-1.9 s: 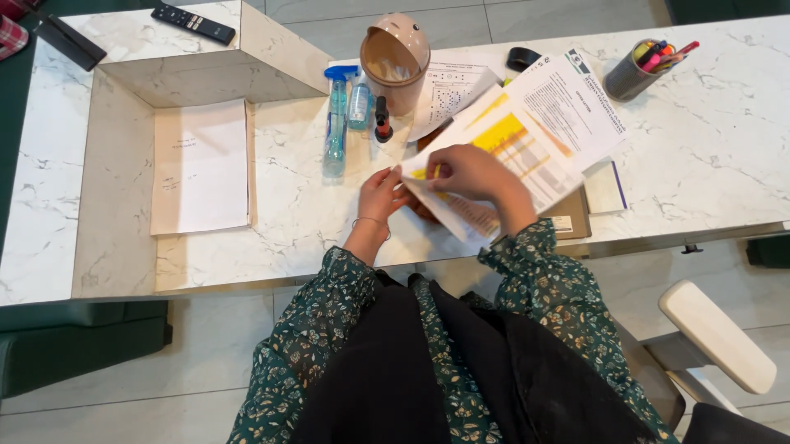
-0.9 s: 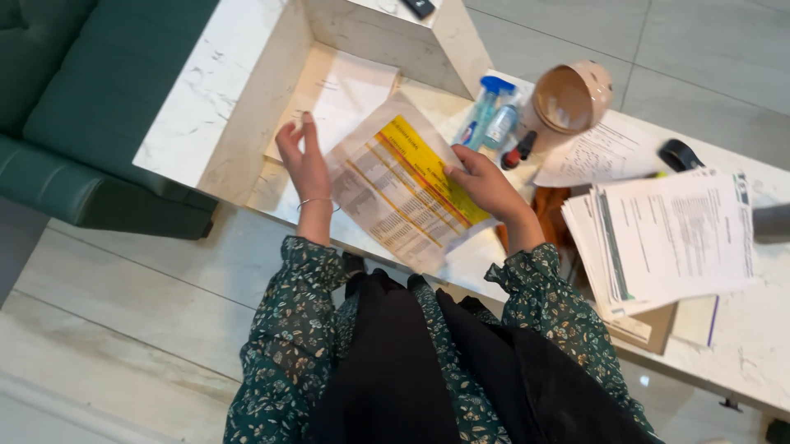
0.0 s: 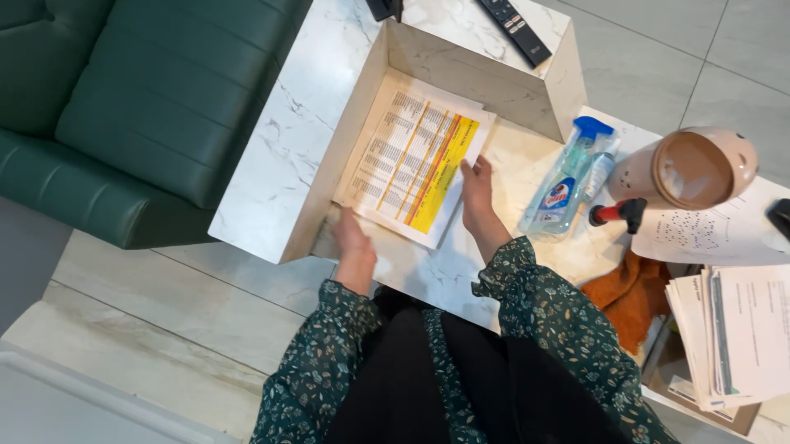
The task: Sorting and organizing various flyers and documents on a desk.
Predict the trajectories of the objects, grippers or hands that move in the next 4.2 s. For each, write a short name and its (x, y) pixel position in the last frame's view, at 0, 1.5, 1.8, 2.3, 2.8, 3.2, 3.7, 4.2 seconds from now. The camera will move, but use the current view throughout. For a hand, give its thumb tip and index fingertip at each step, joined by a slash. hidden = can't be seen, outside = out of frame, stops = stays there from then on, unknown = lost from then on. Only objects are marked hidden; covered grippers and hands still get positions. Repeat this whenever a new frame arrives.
yellow-banded table flyer: (413, 160) (385, 136) stops
letter with dark green letterhead: (755, 331) (755, 331) (755, 331) outside (706, 302) (649, 332) (547, 319) (506, 311)
left hand: (349, 203)/(355, 207) (419, 189)/(419, 186) (607, 259)/(609, 268) (640, 287)/(639, 294) (628, 270)/(613, 259) (611, 265)/(607, 258) (584, 268)/(580, 262) (537, 272)/(532, 269)
right hand: (465, 162)/(472, 155) (547, 198)/(541, 187) (695, 278)/(713, 271) (728, 325)/(759, 317) (664, 326)/(659, 316) (678, 312)/(689, 296) (613, 296)/(619, 284) (561, 279)/(563, 274)

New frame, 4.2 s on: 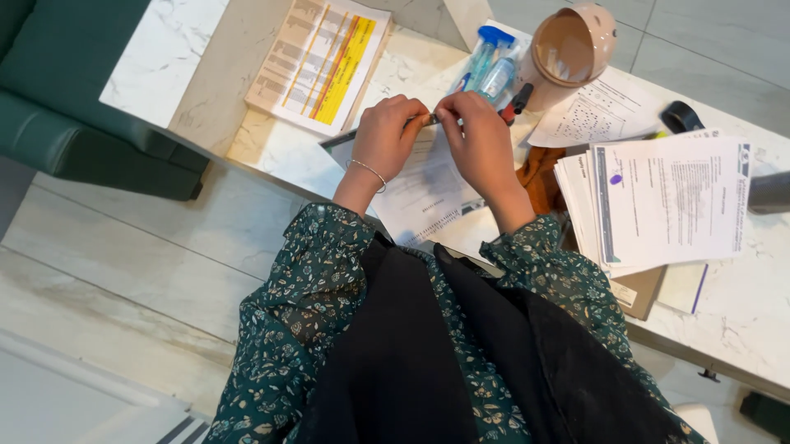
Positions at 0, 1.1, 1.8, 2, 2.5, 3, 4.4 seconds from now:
letter with dark green letterhead: (420, 185) (408, 181) (395, 179) (379, 181) (334, 139) (359, 93) (323, 66)
left hand: (426, 118)/(424, 119) (417, 106)/(412, 107) (401, 108)/(393, 110) (379, 108)/(374, 109) (294, 68)/(281, 55) (306, 136)/(298, 142) (426, 111)/(426, 103)
right hand: (440, 111)/(443, 110) (426, 105)/(431, 106) (431, 77)/(416, 106) (388, 96)/(390, 111) (377, 123)/(378, 129) (410, 109)/(410, 111) (529, 94)/(541, 82)

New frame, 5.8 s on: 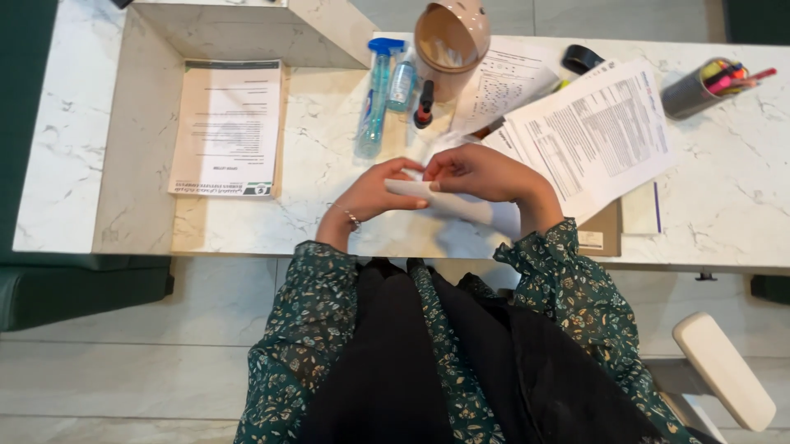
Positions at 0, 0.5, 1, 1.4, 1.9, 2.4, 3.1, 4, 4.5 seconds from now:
letter with purple stamp: (457, 203) (315, 182) (287, 195) (279, 150) (268, 145) (271, 149) (228, 129) stops
left hand: (422, 207)/(423, 173) (290, 185)/(294, 186) (242, 194)/(236, 192) (229, 213)/(220, 222) (236, 212)/(255, 200) (232, 212)/(255, 203) (294, 151)/(306, 144) (437, 158)/(454, 160) (426, 158)/(443, 160)
right hand: (434, 190)/(430, 186) (362, 122)/(375, 98) (330, 172)/(334, 169) (325, 136)/(331, 135) (311, 142)/(315, 131) (333, 154)/(337, 147) (340, 99)/(335, 114) (533, 167)/(554, 139) (523, 165)/(536, 160)

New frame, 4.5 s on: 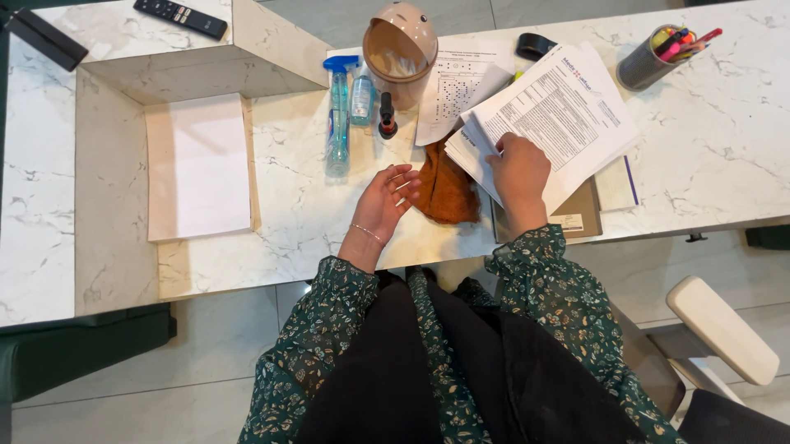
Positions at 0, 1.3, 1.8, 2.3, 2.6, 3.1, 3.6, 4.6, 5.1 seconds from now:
white printed form sheet: (552, 123) (546, 145) (570, 107) (558, 43) (392, 80) (284, 204) (203, 202) (231, 174) (214, 172)
left hand: (389, 169)/(408, 168) (350, 184)/(367, 181) (357, 184)/(373, 181) (348, 184)/(366, 181) (325, 174)/(368, 177) (182, 240)/(202, 205) (212, 255)/(222, 242) (224, 238)/(231, 232) (207, 232)/(229, 234)
right hand: (489, 160)/(500, 152) (489, 127)/(502, 144) (522, 118)/(527, 122) (568, 76)/(565, 71) (463, 47)/(451, 40) (348, 120)/(350, 127) (315, 117)/(319, 117) (290, 180)/(295, 184) (284, 183)/(289, 176)

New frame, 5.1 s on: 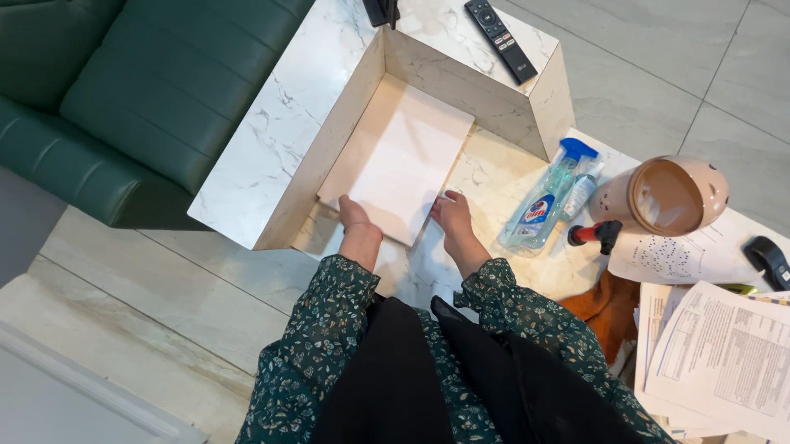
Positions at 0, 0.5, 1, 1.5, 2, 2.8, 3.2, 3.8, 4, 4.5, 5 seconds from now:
white printed form sheet: (397, 158) (399, 158) (401, 158) (384, 146) (384, 146) (384, 146) (384, 146) (384, 146) (384, 146) hidden hidden
white printed form sheet: (728, 358) (728, 358) (728, 358) (728, 358) (761, 362) (729, 352) (677, 361) (503, 280) (450, 247) (417, 182) (397, 151)
left hand: (343, 194)/(353, 201) (337, 192)/(354, 190) (337, 197)/(356, 188) (383, 222)/(373, 244) (484, 241)/(473, 244) (492, 242)/(486, 242) (586, 295)/(603, 260) (456, 258)/(450, 229) (408, 227)/(405, 211) (341, 183)/(335, 181) (340, 186)/(350, 187)
right hand: (441, 200)/(444, 192) (449, 205)/(447, 192) (438, 213)/(433, 194) (555, 205)/(556, 195) (662, 293)/(679, 279) (647, 296)/(685, 290) (619, 304)/(614, 296) (571, 271)/(576, 218) (527, 226)/(540, 207) (447, 217)/(447, 214) (442, 184)/(455, 169)

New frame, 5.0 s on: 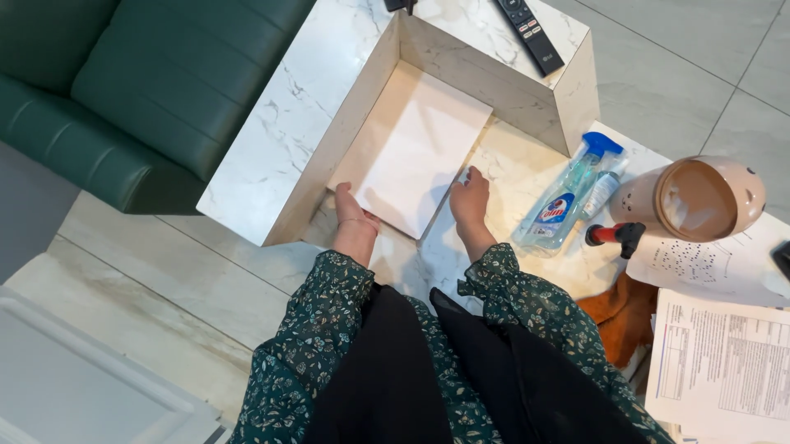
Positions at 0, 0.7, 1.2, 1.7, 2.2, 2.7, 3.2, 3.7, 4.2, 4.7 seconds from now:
white printed form sheet: (411, 148) (407, 149) (374, 122) (374, 122) (374, 122) (374, 122) (374, 122) (374, 122) (374, 122) hidden
white printed form sheet: (728, 368) (728, 368) (728, 368) (728, 368) (764, 369) (681, 338) (533, 309) (425, 214) (416, 182) (397, 157)
left hand: (351, 183)/(362, 183) (342, 183)/(358, 184) (396, 184)/(397, 181) (594, 243)/(599, 248) (644, 286)/(645, 289) (600, 325)/(639, 310) (498, 299)/(491, 289) (395, 224)/(395, 220) (385, 181)/(383, 173) (366, 149)/(337, 129)
right hand: (457, 184)/(471, 167) (441, 204)/(444, 179) (504, 194)/(514, 179) (647, 299)/(685, 282) (680, 333)/(688, 331) (610, 358)/(607, 337) (599, 267)/(607, 251) (501, 222)/(520, 210) (434, 215)/(452, 202) (428, 198)/(445, 188)

